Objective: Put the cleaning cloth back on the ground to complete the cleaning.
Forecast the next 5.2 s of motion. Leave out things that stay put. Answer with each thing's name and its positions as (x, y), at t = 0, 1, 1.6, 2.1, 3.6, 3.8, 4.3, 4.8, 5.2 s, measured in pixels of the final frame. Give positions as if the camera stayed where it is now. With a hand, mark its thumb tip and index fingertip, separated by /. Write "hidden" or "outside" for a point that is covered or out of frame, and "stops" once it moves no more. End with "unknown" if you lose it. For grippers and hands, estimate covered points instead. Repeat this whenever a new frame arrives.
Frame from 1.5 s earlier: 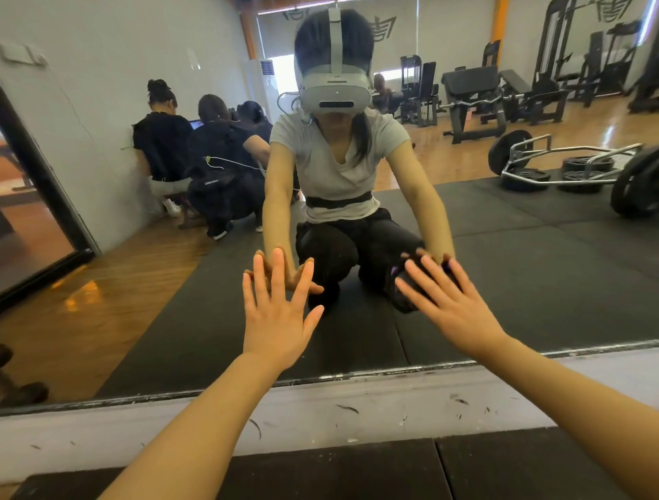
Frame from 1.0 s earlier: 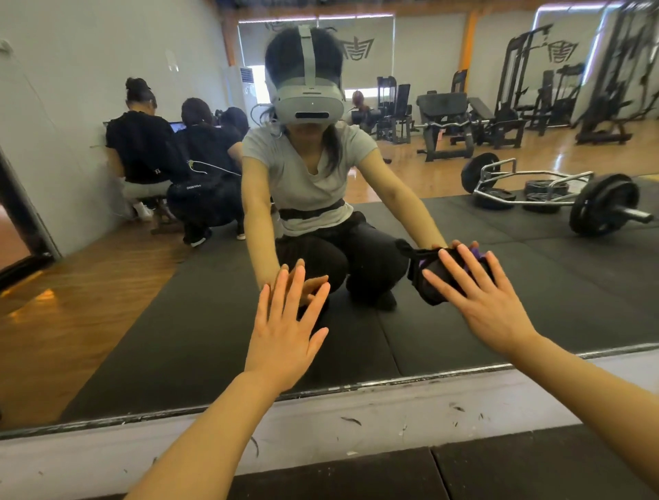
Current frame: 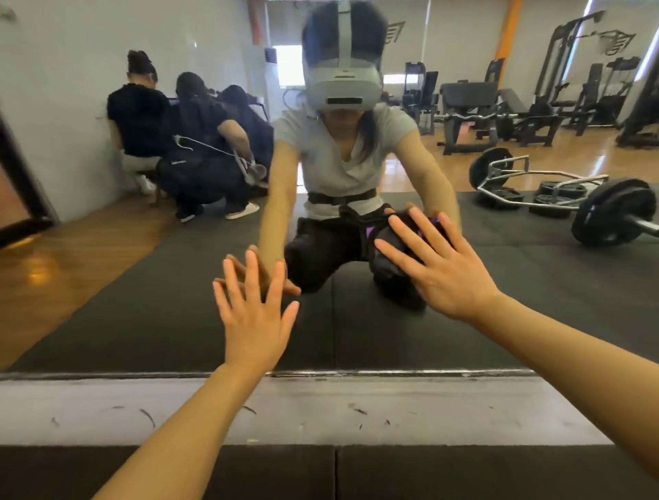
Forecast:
gray and purple cleaning cloth: (402, 247) (396, 247) (382, 260) (340, 289) (379, 287) (386, 334) (423, 265) (425, 334) (429, 287)
left hand: (293, 298)/(272, 260) (286, 309)/(271, 264) (284, 296)/(257, 257) (282, 296)/(257, 259) (278, 299)/(257, 261) (280, 300)/(258, 261) (277, 305)/(260, 263) (276, 302)/(257, 267) (278, 306)/(259, 265)
right hand: (412, 260)/(379, 230) (399, 269)/(384, 231) (381, 275)/(365, 243) (357, 299)/(325, 277) (395, 301)/(363, 276) (407, 345)/(370, 329) (432, 279)/(411, 248) (448, 347)/(407, 327) (438, 302)/(418, 271)

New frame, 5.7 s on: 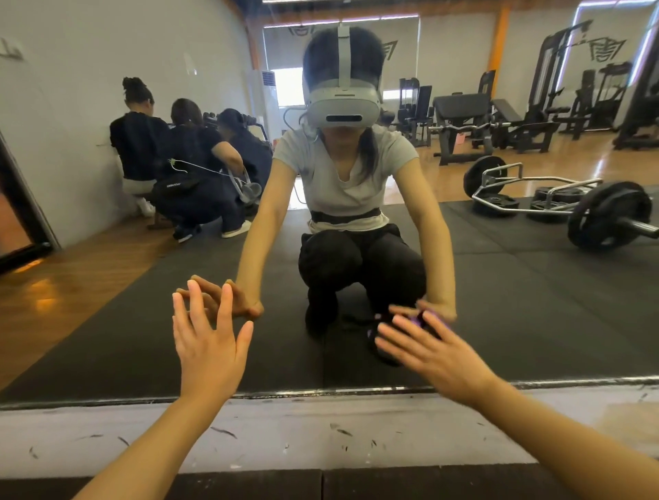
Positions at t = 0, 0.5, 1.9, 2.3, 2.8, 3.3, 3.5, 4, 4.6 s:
gray and purple cleaning cloth: (399, 336) (418, 304) (498, 303) (547, 241) (490, 347) (533, 263) (515, 316) (560, 274) (545, 328)
left hand: (248, 325)/(225, 283) (250, 323)/(224, 283) (346, 341)/(355, 298) (419, 315)/(419, 271) (418, 310)/(413, 271) (418, 310)/(409, 272) (422, 308)/(411, 272) stops
right hand: (419, 348)/(380, 330) (432, 318)/(402, 289) (504, 317)/(485, 290) (543, 262)/(543, 221) (513, 356)/(477, 338) (534, 281)/(527, 250) (513, 331)/(505, 303) (557, 291)/(553, 256) (529, 347)/(547, 307)

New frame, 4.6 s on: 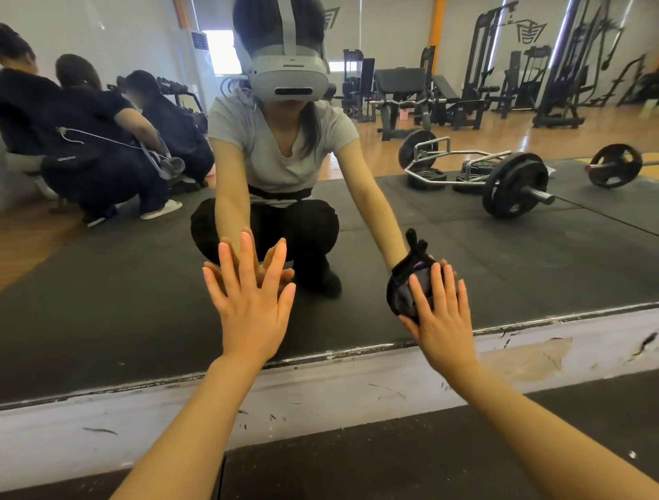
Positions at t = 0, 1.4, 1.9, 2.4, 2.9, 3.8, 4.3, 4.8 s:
gray and purple cleaning cloth: (414, 288) (436, 198) (465, 188) (464, 192) (477, 185) (405, 229) (386, 308) (424, 233)
left hand: (289, 280)/(275, 236) (359, 260)/(364, 206) (392, 240)/(373, 202) (396, 246)/(357, 211) (379, 252)/(373, 203) (329, 246)/(322, 201) (339, 245)/(326, 199) (341, 242)/(319, 202)
right hand: (402, 307)/(415, 267) (442, 231)/(441, 171) (468, 209)/(458, 163) (464, 210)/(461, 163) (486, 203)/(464, 168) (402, 238)/(395, 203) (398, 322)/(371, 305) (419, 244)/(414, 211)

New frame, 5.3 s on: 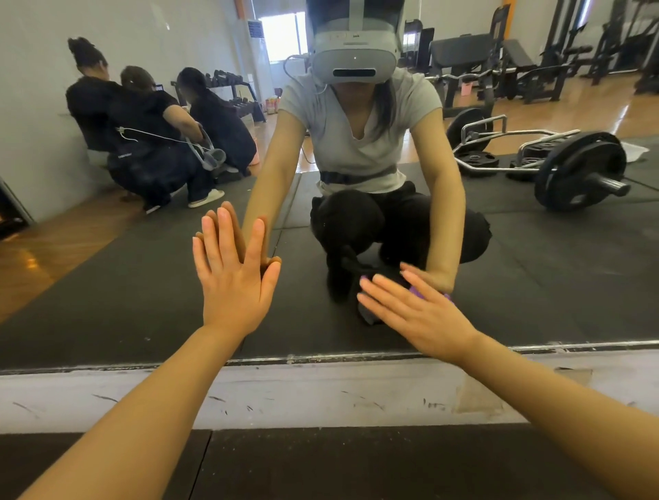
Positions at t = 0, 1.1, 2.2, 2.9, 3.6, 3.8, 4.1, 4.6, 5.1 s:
gray and purple cleaning cloth: (383, 297) (413, 287) (440, 311) (499, 246) (519, 263) (554, 202) (545, 243) (524, 305) (584, 222)
left hand: (276, 253)/(254, 210) (279, 257)/(253, 213) (360, 280)/(357, 235) (368, 280)/(356, 233) (387, 302)/(395, 252) (430, 283)/(455, 234) (444, 270)/(463, 216) (457, 274)/(469, 218) (459, 274)/(466, 217)
right hand: (403, 304)/(363, 287) (418, 301)/(396, 271) (443, 324)/(429, 290) (478, 244)/(508, 197) (501, 257)/(542, 213) (539, 199)/(590, 142) (532, 239)/(585, 192) (512, 299)/(558, 267) (571, 211)/(645, 174)

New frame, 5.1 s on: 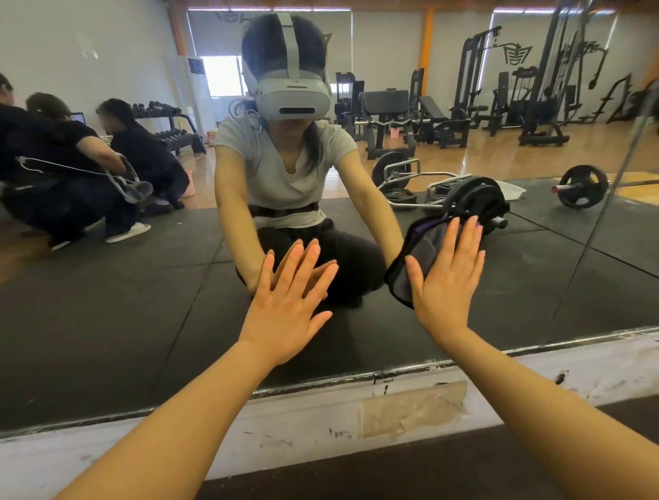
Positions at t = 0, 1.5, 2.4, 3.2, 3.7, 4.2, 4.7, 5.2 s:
gray and purple cleaning cloth: (424, 258) (460, 254) (455, 252) (445, 304) (466, 290) (458, 328) (512, 269) (492, 326)
left hand: (330, 307)/(331, 256) (366, 316)/(376, 269) (360, 314)/(377, 268) (359, 313)/(377, 268) (361, 313)/(378, 268) (368, 315)/(380, 270) stops
right hand: (413, 249)/(460, 220) (465, 234)/(497, 218) (456, 240)/(499, 221) (452, 288)/(493, 289) (477, 272)/(516, 268) (478, 315)/(507, 318) (534, 253)/(568, 250) (516, 307)/(542, 321)

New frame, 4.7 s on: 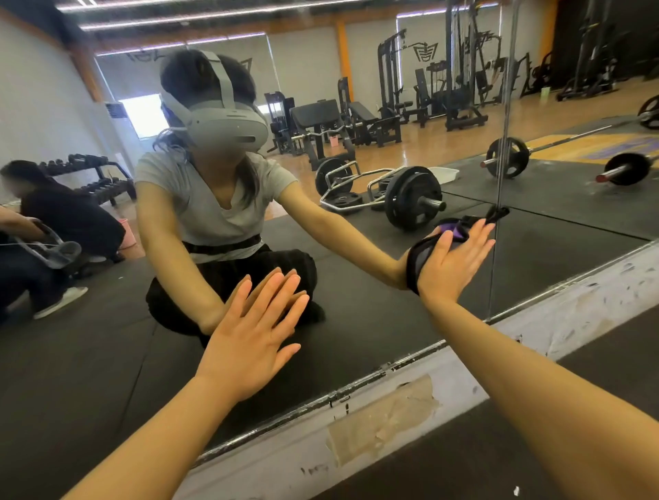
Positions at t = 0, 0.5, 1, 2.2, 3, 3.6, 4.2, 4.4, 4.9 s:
gray and purple cleaning cloth: (438, 253) (437, 312) (379, 345) (329, 431) hidden hidden hidden hidden hidden
left hand: (297, 338)/(301, 286) (298, 338)/(302, 286) (300, 341)/(300, 288) (239, 433)/(234, 409) unknown
right hand: (451, 233)/(482, 221) (453, 289)/(481, 295) (394, 323)/(425, 330) (336, 477)/(300, 411) unknown

